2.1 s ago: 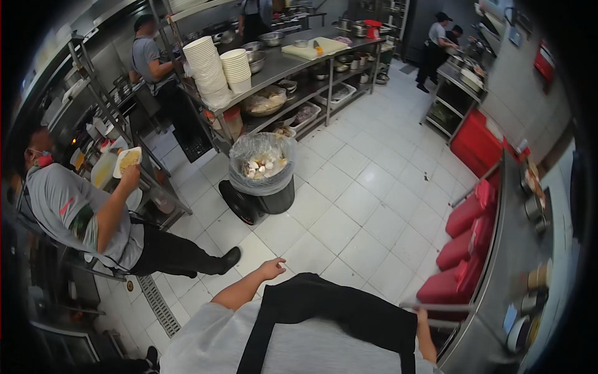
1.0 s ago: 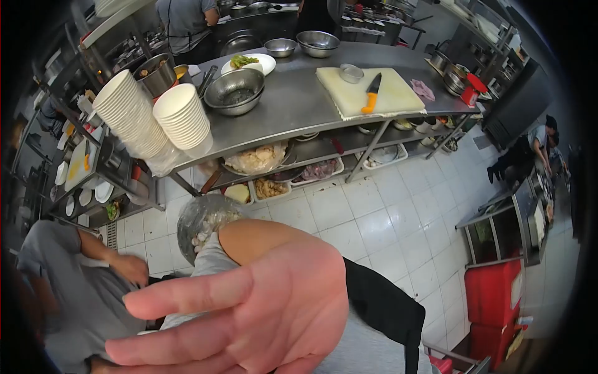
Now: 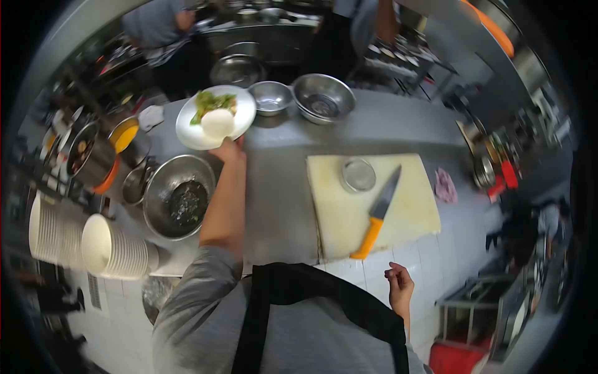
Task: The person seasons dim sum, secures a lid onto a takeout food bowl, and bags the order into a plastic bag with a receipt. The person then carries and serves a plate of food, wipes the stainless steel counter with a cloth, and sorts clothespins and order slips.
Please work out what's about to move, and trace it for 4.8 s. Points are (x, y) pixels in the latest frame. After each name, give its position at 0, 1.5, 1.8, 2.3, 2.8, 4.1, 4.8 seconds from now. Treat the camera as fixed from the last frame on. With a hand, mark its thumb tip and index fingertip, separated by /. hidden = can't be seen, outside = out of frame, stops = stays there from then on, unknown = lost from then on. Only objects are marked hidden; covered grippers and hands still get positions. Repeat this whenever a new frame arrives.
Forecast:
white plate of rice and vegetables: (216, 117) outside outside hidden hidden hidden hidden
small steel bowl: (358, 175) (177, 346) (145, 358) outside outside hidden hidden
left hand: (227, 132)/(216, 124) outside outside unknown
right hand: (391, 273)/(390, 266) (165, 346)/(169, 344) (135, 362)/(132, 354) unknown

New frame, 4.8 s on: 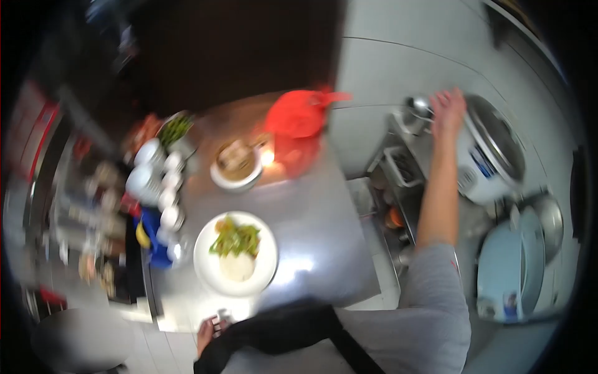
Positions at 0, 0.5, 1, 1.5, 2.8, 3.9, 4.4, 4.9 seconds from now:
white plate of rice and vegetables: (235, 253) (235, 253) (235, 253) (235, 253) (227, 263) (231, 249) stops
small steel bowl: (420, 108) (404, 120) stops
pink cloth: (90, 263) (90, 263) (89, 261) (70, 304) (264, 208) (185, 307) (89, 300) (89, 281)
left hand: (207, 319)/(215, 317) (112, 330)/(114, 332) (82, 271)/(80, 269) (48, 314)/(46, 302) (197, 280)/(192, 263) (131, 318)/(143, 310) (67, 320)/(71, 317) (71, 310)/(72, 315)
right hand: (456, 93)/(456, 91) (355, 193)/(353, 185) (269, 313)/(275, 306) (120, 328)/(114, 316) (243, 219)/(241, 213) (143, 339)/(129, 316) (61, 308)/(43, 298) (75, 327)/(63, 316)

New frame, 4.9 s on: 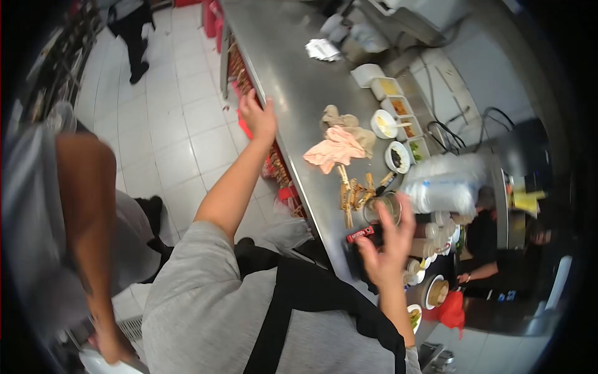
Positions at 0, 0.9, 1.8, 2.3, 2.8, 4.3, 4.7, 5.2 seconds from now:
wooden clothespin: hidden hidden (214, 112) (310, 227) (425, 357) stops
stack of small white sauce dishes: (418, 274) (418, 274) (418, 274) (418, 274) (418, 274) (417, 272) (426, 275) (440, 255)
left hand: (269, 96)/(251, 90) (243, 119)/(232, 116) (211, 115)/(208, 116) (302, 238)/(298, 219) (378, 342)/(390, 330) (340, 334)/(342, 324) (360, 323)/(371, 317) (358, 322)/(369, 314)
right hand: (358, 237)/(379, 206) (288, 198)/(281, 179) (294, 200)/(290, 182) (306, 255)/(306, 237) (428, 356)/(430, 356) (418, 275)/(417, 273) (426, 278)/(425, 272) (439, 255)/(443, 253)

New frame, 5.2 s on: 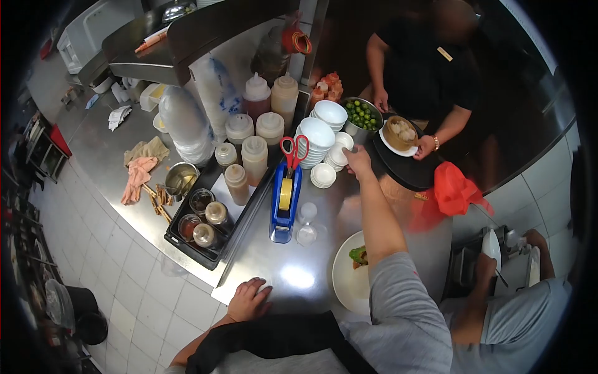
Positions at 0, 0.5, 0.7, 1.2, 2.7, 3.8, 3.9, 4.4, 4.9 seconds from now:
wooden clothespin: (420, 196) (420, 196) hidden hidden hidden (326, 255) (290, 284) (128, 272) hidden
small white sauce dish: hidden (347, 147) (322, 174) (296, 286) (409, 148) hidden hidden hidden hidden
left hand: (269, 305)/(270, 289) (267, 304)/(269, 288) (267, 304)/(269, 288) (267, 306)/(266, 288) (284, 292)/(281, 270) (275, 289)/(278, 270) (274, 294)/(276, 276) (151, 315)/(150, 309) (131, 298)/(131, 293)
right hand: (339, 154)/(347, 147) (335, 159)/(346, 139) (320, 185)/(328, 160) (281, 290)/(278, 277) (414, 147)/(417, 144) (338, 262)/(342, 256) (303, 288)/(308, 279) (144, 272)/(142, 265) (278, 214)/(285, 208)

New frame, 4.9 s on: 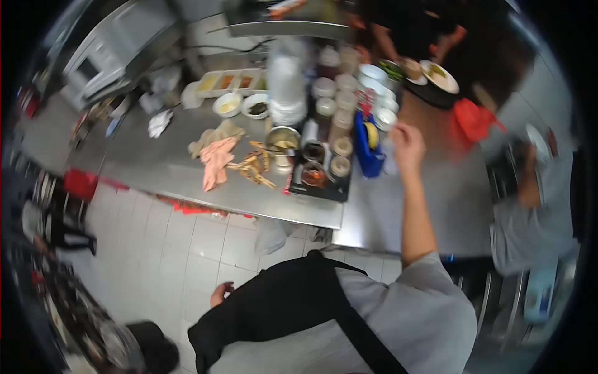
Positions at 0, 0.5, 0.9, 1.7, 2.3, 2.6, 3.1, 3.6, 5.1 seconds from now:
pink cloth: (217, 160) (217, 160) (218, 169) (210, 146) (107, 203) (174, 127) (116, 243) (200, 137) (136, 167)
beige cloth: (215, 137) (215, 137) (217, 135) (233, 127) (119, 178) (178, 120) (119, 223) (229, 129) (146, 154)
left hand: (233, 290)/(231, 285) (209, 197)/(195, 168) (215, 148)/(213, 135) (235, 144)/(242, 132) (109, 185)/(116, 176) (171, 130)/(177, 120) (116, 220)/(120, 218) (225, 140)/(234, 131) (140, 170)/(141, 163)
right hand: (395, 131)/(396, 127) (396, 118)/(396, 114) (425, 152)/(426, 146) (232, 164)/(232, 151) (232, 165)/(232, 151) (232, 164)/(231, 151) (228, 173)/(230, 159) (231, 170)/(234, 158) (158, 137)/(157, 128)

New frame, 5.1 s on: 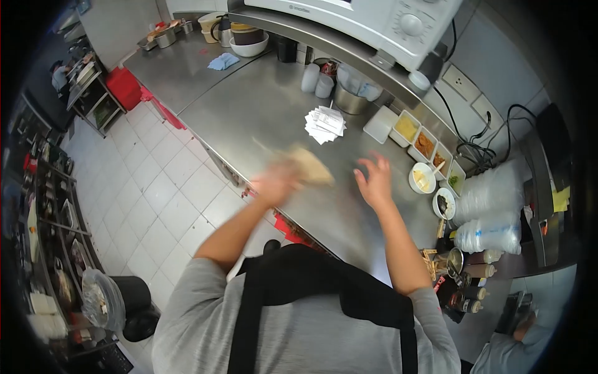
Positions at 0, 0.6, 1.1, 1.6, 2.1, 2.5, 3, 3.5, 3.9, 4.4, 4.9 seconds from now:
pink cloth: (278, 171) (333, 160) (197, 99) (192, 123) (187, 156) (185, 190) (300, 150) (301, 149) (355, 214) (412, 292) (347, 210)
beige cloth: (306, 165) (343, 199) (214, 92) (247, 58) (150, 140) (202, 176) (335, 153) (331, 149) (334, 219) (399, 286) (371, 204)
stack of order slips on a spike: (324, 124) (338, 112) (349, 146) (329, 114) (327, 114) stops
left hand: (286, 182)/(291, 171) (331, 206)/(340, 201) (213, 106)/(209, 103) (249, 67)/(246, 62) (159, 144)/(156, 144) (189, 165)/(193, 170) (285, 130)/(289, 113) (296, 144)/(299, 125) (312, 135)/(319, 124) unknown
right hand: (357, 172)/(362, 160) (350, 96)/(350, 103) (366, 131)/(362, 137) (327, 111)/(334, 101) (327, 117)/(333, 103) (301, 157)/(304, 147) (352, 195)/(353, 189) (293, 160)/(311, 140) (318, 241)/(319, 228) (404, 295)/(417, 289) (358, 254)/(368, 232)

